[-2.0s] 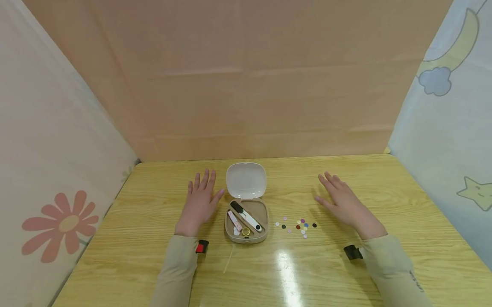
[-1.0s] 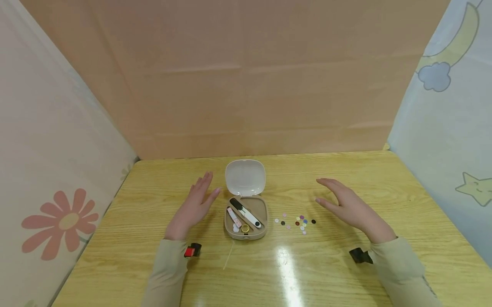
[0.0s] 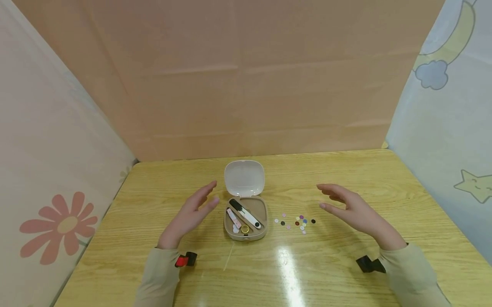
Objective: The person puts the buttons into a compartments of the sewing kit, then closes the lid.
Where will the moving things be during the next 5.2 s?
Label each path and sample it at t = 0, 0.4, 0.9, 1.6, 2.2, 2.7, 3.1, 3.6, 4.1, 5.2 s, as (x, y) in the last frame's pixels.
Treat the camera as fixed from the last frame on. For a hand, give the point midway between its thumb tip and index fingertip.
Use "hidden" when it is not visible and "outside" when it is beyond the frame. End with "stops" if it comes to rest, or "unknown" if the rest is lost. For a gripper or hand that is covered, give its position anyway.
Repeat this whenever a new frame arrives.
left hand: (219, 192) (226, 201) (232, 207) (238, 214) stops
right hand: (325, 197) (324, 200) (321, 205) (317, 211) (316, 217) stops

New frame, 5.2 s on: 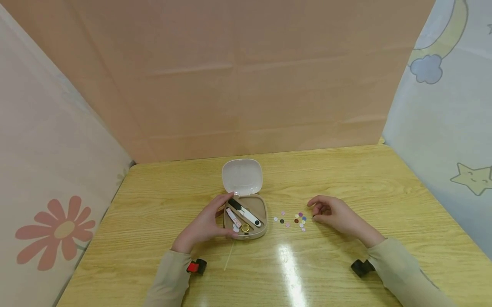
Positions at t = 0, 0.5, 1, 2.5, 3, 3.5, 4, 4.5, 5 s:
black button: (314, 216) (316, 213) (314, 213) (291, 206) (279, 202) (269, 203) (260, 203) (256, 205) (256, 204)
right hand: (316, 215) (318, 212) (318, 209) (294, 201) (284, 197) (272, 197) (264, 198) (261, 200) (261, 199)

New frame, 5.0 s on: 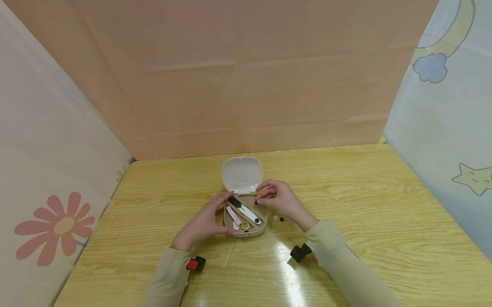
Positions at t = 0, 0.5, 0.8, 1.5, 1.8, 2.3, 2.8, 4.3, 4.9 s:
right hand: (261, 198) (261, 198) (262, 197) (275, 197) (285, 199) (298, 204) (304, 207) (311, 209) (310, 210)

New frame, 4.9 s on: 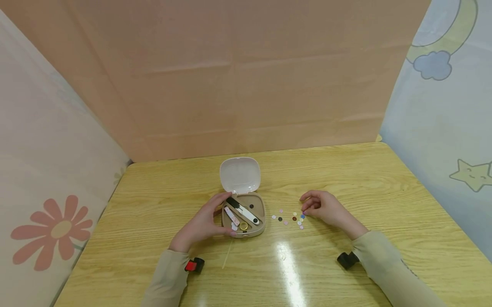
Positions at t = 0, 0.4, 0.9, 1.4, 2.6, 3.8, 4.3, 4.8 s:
purple button: (303, 211) (303, 210) (304, 211) (305, 211) (304, 210) (290, 208) (281, 206) (274, 202)
right hand: (308, 209) (308, 209) (308, 211) (309, 211) (308, 207) (293, 201) (284, 199) (277, 195)

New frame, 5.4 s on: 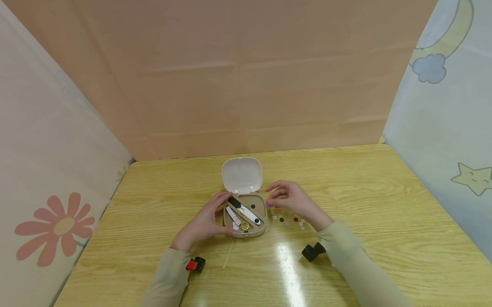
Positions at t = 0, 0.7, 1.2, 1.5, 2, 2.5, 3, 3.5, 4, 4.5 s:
purple button: (269, 203) (264, 207) (264, 208) (263, 210) stops
right hand: (271, 198) (265, 202) (265, 202) (266, 201) (271, 199) (284, 198) (298, 199) (305, 202) (307, 207) (307, 212)

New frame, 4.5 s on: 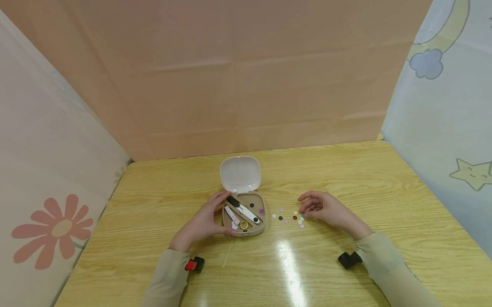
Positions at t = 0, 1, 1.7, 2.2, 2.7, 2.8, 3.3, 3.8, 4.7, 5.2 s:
blue button: (303, 215) (302, 215) (303, 214) (304, 210) (304, 202) (304, 202) (303, 203) (299, 203) (273, 200) (265, 201)
right hand: (307, 210) (307, 211) (307, 214) (308, 208) (309, 198) (309, 198) (309, 198) (304, 198) (277, 194) (267, 195)

